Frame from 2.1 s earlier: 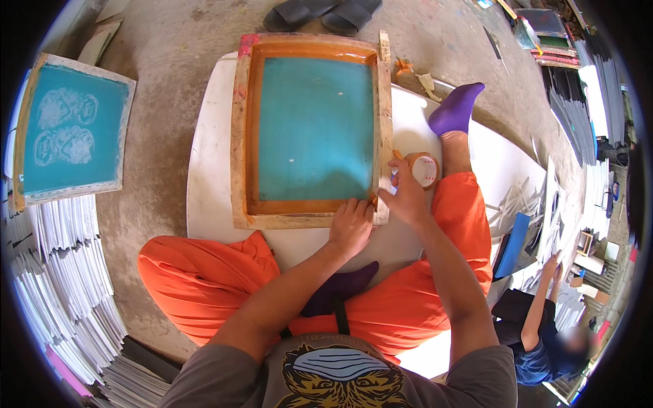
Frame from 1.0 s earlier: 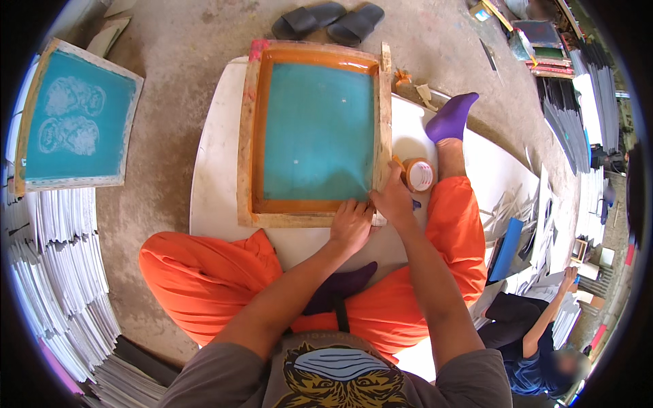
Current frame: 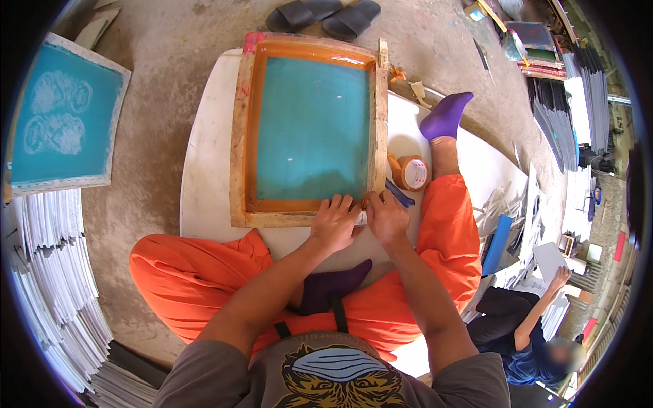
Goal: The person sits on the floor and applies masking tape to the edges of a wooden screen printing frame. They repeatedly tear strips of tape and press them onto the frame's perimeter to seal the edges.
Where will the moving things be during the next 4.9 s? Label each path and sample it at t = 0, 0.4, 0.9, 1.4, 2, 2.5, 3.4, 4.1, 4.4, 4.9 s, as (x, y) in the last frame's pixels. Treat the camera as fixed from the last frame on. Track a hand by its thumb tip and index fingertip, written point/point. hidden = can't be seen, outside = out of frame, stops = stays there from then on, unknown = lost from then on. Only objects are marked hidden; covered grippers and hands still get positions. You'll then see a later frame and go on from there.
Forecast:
left hand: (357, 227)/(356, 208) (358, 228)/(360, 206) (361, 227)/(361, 202) (364, 228)/(362, 202) (364, 227)/(358, 205) (363, 223)/(357, 205) (350, 219)/(349, 204) (345, 219)/(346, 202) (337, 217)/(336, 203) (270, 221)/(258, 202)
right hand: (371, 203)/(372, 198) (369, 205)/(372, 202) (375, 201)/(381, 193) (378, 203)/(387, 194) (366, 195)/(390, 177) (371, 192)/(387, 184) (365, 221)/(357, 199) (369, 218)/(368, 194) (347, 222)/(344, 199) (348, 220)/(345, 200)

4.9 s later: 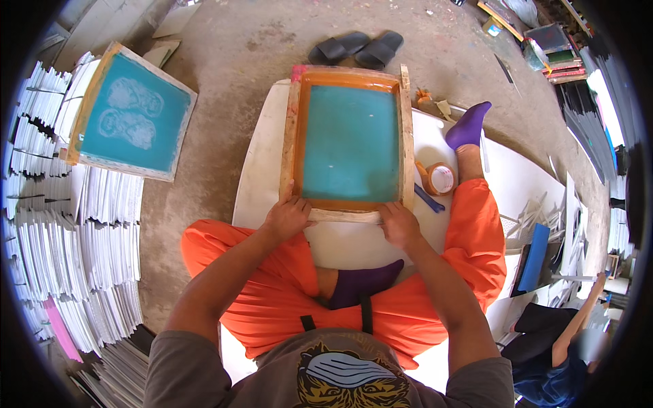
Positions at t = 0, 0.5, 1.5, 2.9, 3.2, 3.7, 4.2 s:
left hand: (313, 224)/(304, 207) (308, 225)/(299, 203) (312, 222)/(302, 203) (286, 223)/(288, 204) (285, 223)/(286, 204) (287, 224)/(287, 201) (291, 218)/(286, 197)
right hand: (383, 227)/(380, 207) (382, 226)/(381, 212) (351, 225)/(355, 213) (340, 231)/(346, 216) (350, 231)/(354, 219) (360, 231)/(361, 218) (354, 223)/(365, 209)

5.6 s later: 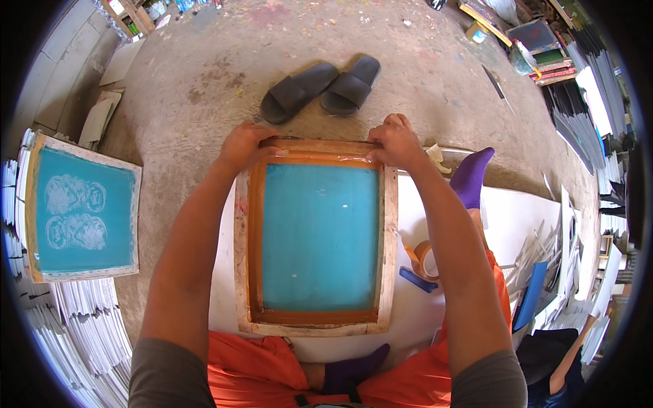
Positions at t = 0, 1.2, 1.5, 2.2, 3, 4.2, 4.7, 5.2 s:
roll of brown tape: (425, 261) (428, 254) (429, 252) (425, 315) (393, 366) (436, 370) (419, 340) (422, 345)
left hand: (282, 155)/(275, 133) (283, 235)/(273, 215) (356, 264)/(348, 248) (417, 302)/(417, 289) (404, 352)/(403, 342) (443, 348)/(446, 338) (435, 327)/(431, 314) (385, 307)/(375, 294)
right hand: (370, 158)/(373, 141) (419, 245)/(427, 241) (421, 262)/(430, 260) (416, 315)/(416, 307) (412, 330)/(400, 323) (444, 343)/(468, 324) (393, 338)/(436, 323) (405, 344)/(428, 329)

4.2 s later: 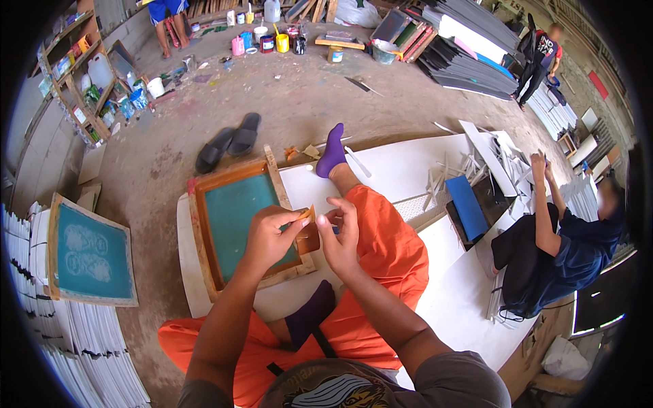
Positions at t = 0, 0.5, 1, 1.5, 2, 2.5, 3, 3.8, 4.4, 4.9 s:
roll of brown tape: (308, 236) (307, 238) (309, 237) (298, 248) (296, 252) (305, 247) (318, 253) (331, 285) (334, 287) (337, 287)
left hand: (307, 222)/(304, 214) (289, 207)/(287, 204) (270, 221)/(265, 220) (265, 248)/(262, 248) (254, 250)/(253, 254) (222, 251)/(222, 253) (211, 270)/(212, 274) (238, 298)/(237, 299) stops
right hand: (313, 223)/(327, 207) (294, 248)/(314, 223) (306, 250)/(298, 220) (305, 260)/(285, 237) (301, 262)/(285, 242) (305, 256)/(295, 236) (317, 270)/(311, 248) (327, 297)/(327, 278) (321, 281)/(331, 271) (305, 259)/(318, 248)

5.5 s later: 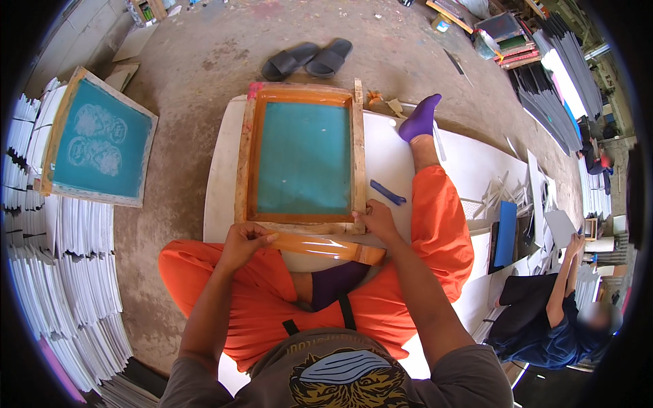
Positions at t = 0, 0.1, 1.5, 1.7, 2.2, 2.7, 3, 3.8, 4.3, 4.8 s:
roll of brown tape: (370, 255) (370, 255) (384, 227) (379, 232) (379, 234) (371, 229) (372, 226) (386, 226) stops
blue utility knife: (388, 192) (388, 192) (388, 192) (388, 192) (388, 192) (388, 192) (388, 192) (382, 187) (391, 189) (365, 227)
left hand: (273, 236)/(268, 239) (273, 235)/(267, 238) (236, 211)/(236, 213) (238, 222)/(236, 225) (239, 222)/(235, 224) (241, 220)/(237, 223) stops
right hand: (357, 211)/(363, 209) (357, 210)/(362, 211) (381, 239)/(379, 214) (376, 248)/(375, 224) (374, 250)/(374, 225) (368, 241)/(369, 220) (369, 238)/(370, 220) (378, 196)/(385, 188) (389, 197)/(393, 188) (369, 237)/(368, 222)

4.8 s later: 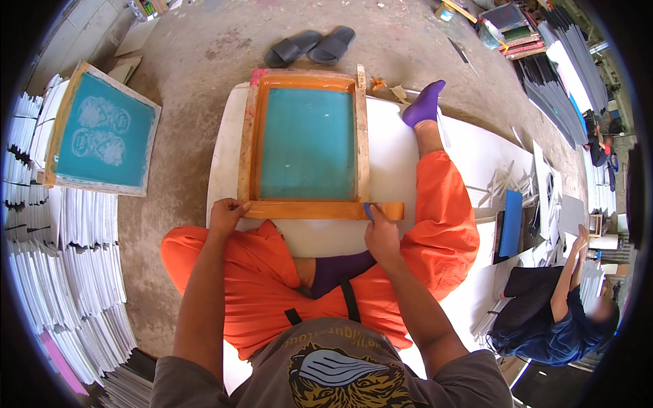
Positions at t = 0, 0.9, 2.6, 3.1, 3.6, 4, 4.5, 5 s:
roll of brown tape: (392, 211) (392, 211) (376, 211) (400, 169) stops
blue utility knife: (369, 212) (367, 211) (400, 172) hidden hidden hidden hidden hidden
strip of brown tape: hidden hidden (300, 207) (239, 179) (208, 209) (222, 209) (249, 208) (297, 192)
left hand: (248, 203)/(244, 208) (248, 204)/(243, 208) (242, 196)/(239, 199) (216, 169)/(214, 166) (185, 198)/(177, 190) (158, 184)/(150, 182) (184, 171)/(180, 169) (261, 122)/(257, 125)
right hand: (373, 222)/(372, 208) (370, 219)/(369, 208) (377, 198)/(386, 191) (389, 180)/(401, 173) (253, 214)/(235, 170) (287, 229)/(290, 223) (316, 238)/(322, 238) (343, 248)/(345, 247)

